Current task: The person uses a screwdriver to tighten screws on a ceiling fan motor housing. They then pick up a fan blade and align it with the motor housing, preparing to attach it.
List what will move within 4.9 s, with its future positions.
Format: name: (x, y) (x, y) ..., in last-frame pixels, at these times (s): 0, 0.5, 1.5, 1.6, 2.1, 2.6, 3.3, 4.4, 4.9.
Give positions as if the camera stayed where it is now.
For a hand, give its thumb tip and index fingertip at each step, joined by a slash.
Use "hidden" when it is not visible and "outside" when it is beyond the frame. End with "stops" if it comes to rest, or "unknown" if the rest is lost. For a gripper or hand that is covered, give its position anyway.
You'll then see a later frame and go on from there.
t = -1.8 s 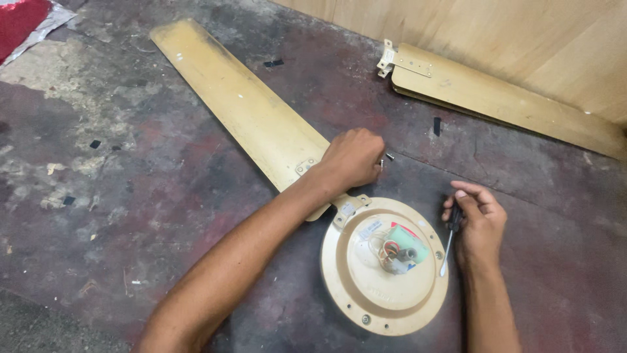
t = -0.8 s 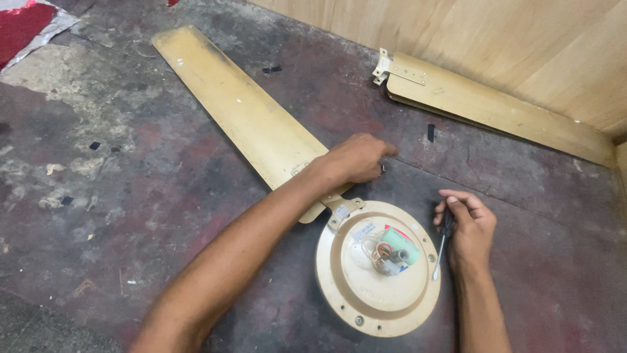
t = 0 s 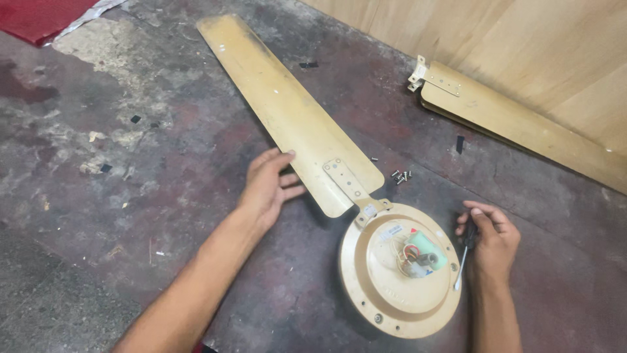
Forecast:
cream fan blade with metal bracket: (287, 111) (294, 81) (476, 126) (474, 134) (525, 118) (506, 136) stops
black-handled screwdriver: (466, 247) (467, 253) (464, 248) (462, 251) (459, 254) (461, 255) (512, 234) (499, 247) (498, 246)
left hand: (290, 158)/(291, 151) (308, 140)/(300, 111) (434, 98)/(422, 85) (443, 101)/(425, 89) (496, 73)/(481, 66) (487, 71)/(480, 65) (409, 254)/(405, 211) (409, 257)/(406, 221) (410, 256)/(406, 220)
right hand: (473, 212)/(467, 205) (472, 211)/(464, 205) (473, 215)/(466, 209) (472, 215)/(464, 209) (470, 217)/(462, 213) (474, 217)/(466, 212) (574, 202)/(560, 190) (556, 200)/(531, 200) (555, 198)/(530, 198)

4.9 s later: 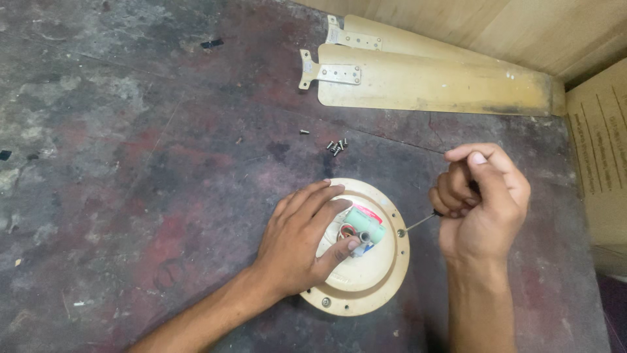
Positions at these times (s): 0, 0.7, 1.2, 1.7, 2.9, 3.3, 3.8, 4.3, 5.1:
black-handled screwdriver: (434, 214) (422, 220) (426, 234) (420, 235) (426, 238) (431, 251) (428, 243) (435, 252) (426, 238)
small metal screw: (402, 233) (399, 236) (402, 253) (401, 269) (398, 276) (399, 277) (400, 276) stops
left hand: (355, 243)/(345, 204) (359, 243)/(346, 205) (404, 235)/(402, 202) (425, 235)/(422, 233) (432, 263)/(431, 244) (428, 274)/(427, 253) (435, 267)/(405, 247) (436, 276)/(428, 252) (429, 273)/(402, 248)
right hand: (478, 155)/(456, 160) (455, 168)/(433, 174) (426, 199)/(419, 135) (416, 200)/(433, 180) (455, 238)/(437, 220) (458, 258)/(436, 236) (425, 235)/(461, 238) (467, 250)/(443, 231) (432, 248)/(454, 235)

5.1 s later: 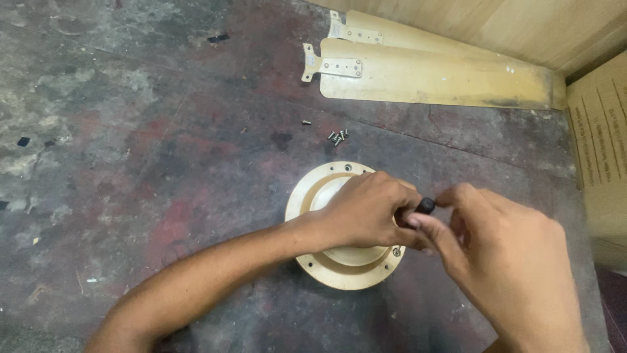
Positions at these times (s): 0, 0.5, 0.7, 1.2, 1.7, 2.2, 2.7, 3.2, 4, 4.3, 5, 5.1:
black-handled screwdriver: (419, 216) (422, 225) (422, 227) (427, 228) (423, 225) (437, 215) (429, 218) (423, 217) (376, 172) (375, 176) stops
small metal screw: (397, 252) hidden hidden hidden hidden hidden hidden hidden (394, 237) (389, 243) (382, 254) (384, 254)
left hand: (422, 250)/(397, 227) (429, 250)/(406, 226) (426, 252)/(431, 226) (427, 244)/(411, 224) (430, 244)/(421, 223) (424, 226)/(415, 218) (426, 231)/(424, 217) (424, 233)/(424, 221) (388, 148)/(379, 169) (389, 151)/(378, 175) stops
right hand: (424, 224)/(445, 212) (435, 219)/(452, 222) (457, 231)/(430, 208) (444, 217)/(447, 208) (431, 220)/(454, 223) (425, 220)/(436, 204) (424, 226)/(427, 200) (431, 232)/(427, 200) (405, 243)/(409, 234) (393, 253)/(405, 241) (397, 263)/(401, 253) (395, 266)/(402, 254)

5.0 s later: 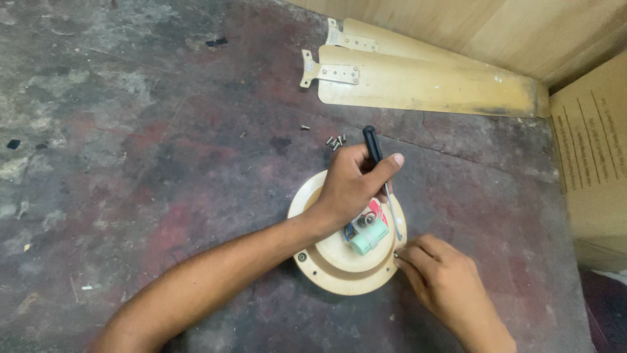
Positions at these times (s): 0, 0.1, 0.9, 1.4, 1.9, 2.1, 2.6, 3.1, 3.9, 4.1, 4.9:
black-handled screwdriver: (383, 180) (383, 181) (386, 184) (384, 176) (385, 168) (376, 150) (319, 84) (332, 94) (339, 94) (342, 93) (348, 93)
round cream fan motor housing: (347, 231) (347, 231) (347, 231) (347, 231) (347, 231) (347, 231) (347, 231) (355, 228) (359, 228) (359, 229) (366, 224)
small metal screw: (397, 254) (398, 254) (399, 247) (403, 240) (410, 180) (391, 150) (355, 138) (360, 137) stops
left hand: (400, 158)/(386, 183) (399, 158)/(387, 182) (404, 161)/(384, 186) (400, 155)/(381, 178) (401, 151)/(386, 172) (387, 132)/(383, 149) (317, 50)/(315, 79) (344, 69)/(339, 94) (351, 70)/(346, 94) (352, 67)/(346, 91) (367, 69)/(357, 94)
right hand: (401, 264)/(405, 254) (399, 266)/(406, 255) (414, 268)/(400, 243) (406, 252)/(413, 238) (413, 182)/(415, 173) (391, 151)/(390, 144) (359, 143)/(355, 134) (375, 185)/(385, 178) (392, 245)/(359, 205) (396, 235)/(364, 215) (400, 259)/(415, 203)

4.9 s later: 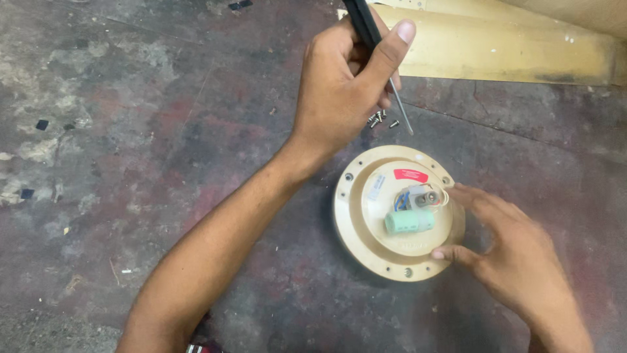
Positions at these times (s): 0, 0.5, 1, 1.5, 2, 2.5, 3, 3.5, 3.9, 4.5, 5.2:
black-handled screwdriver: (383, 65) (434, 116) (471, 154) (502, 185) (502, 181) (497, 181) (472, 175) (483, 177) (473, 167) (474, 163) (467, 151)
round cream fan motor housing: (399, 213) (399, 216) (393, 214) (393, 214) (393, 214) (393, 214) (393, 214) (389, 215) (390, 216) (405, 222) (422, 231)
left hand: (407, 33)/(394, 65) (466, 114)/(457, 118) (481, 170)/(471, 159) (461, 195)/(482, 186) (447, 190)/(471, 182) (475, 196)/(493, 178) (480, 196)/(480, 191) (476, 185)/(485, 181) (478, 176)/(475, 180) (485, 170)/(480, 169) (471, 203)/(450, 136)
right hand: (437, 252)/(456, 190) (460, 191)/(450, 174) (486, 166)/(489, 136) (522, 177)/(527, 169) (522, 167)/(521, 161) (518, 174)/(515, 161) (505, 177)/(488, 166) (492, 149)/(535, 181) (491, 150)/(520, 179) (497, 158)/(510, 163) (477, 130)/(482, 137)

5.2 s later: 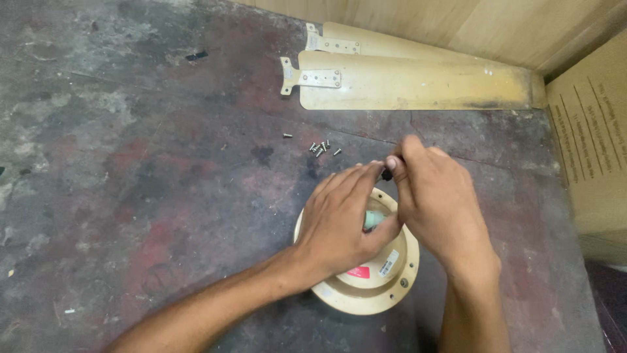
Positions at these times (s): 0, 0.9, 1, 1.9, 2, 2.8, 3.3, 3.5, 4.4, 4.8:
black-handled screwdriver: (388, 175) (371, 170) (373, 162) (381, 173) (382, 173) (367, 181) (358, 186) (357, 188) (350, 186) (353, 182)
round cream fan motor housing: (357, 249) (352, 250) (353, 248) (343, 243) (343, 243) (343, 243) (354, 228) (358, 230) (356, 235) (358, 240)
left hand: (398, 220)/(377, 161) (377, 258)/(354, 210) (377, 253)/(355, 205) (393, 314)/(413, 294) outside/(421, 339) (373, 219)/(378, 192) (366, 205)/(362, 160) (366, 207)/(360, 165) (348, 234)/(348, 156) (313, 226)/(304, 183)
right hand: (393, 156)/(399, 161) (385, 133)/(366, 151) (379, 128)/(360, 143) (400, 174)/(384, 154) (403, 173)/(389, 159) (379, 166)/(378, 158) (366, 184)/(365, 172) (364, 185)/(364, 174) (363, 178)/(366, 165) (369, 172)/(366, 162)

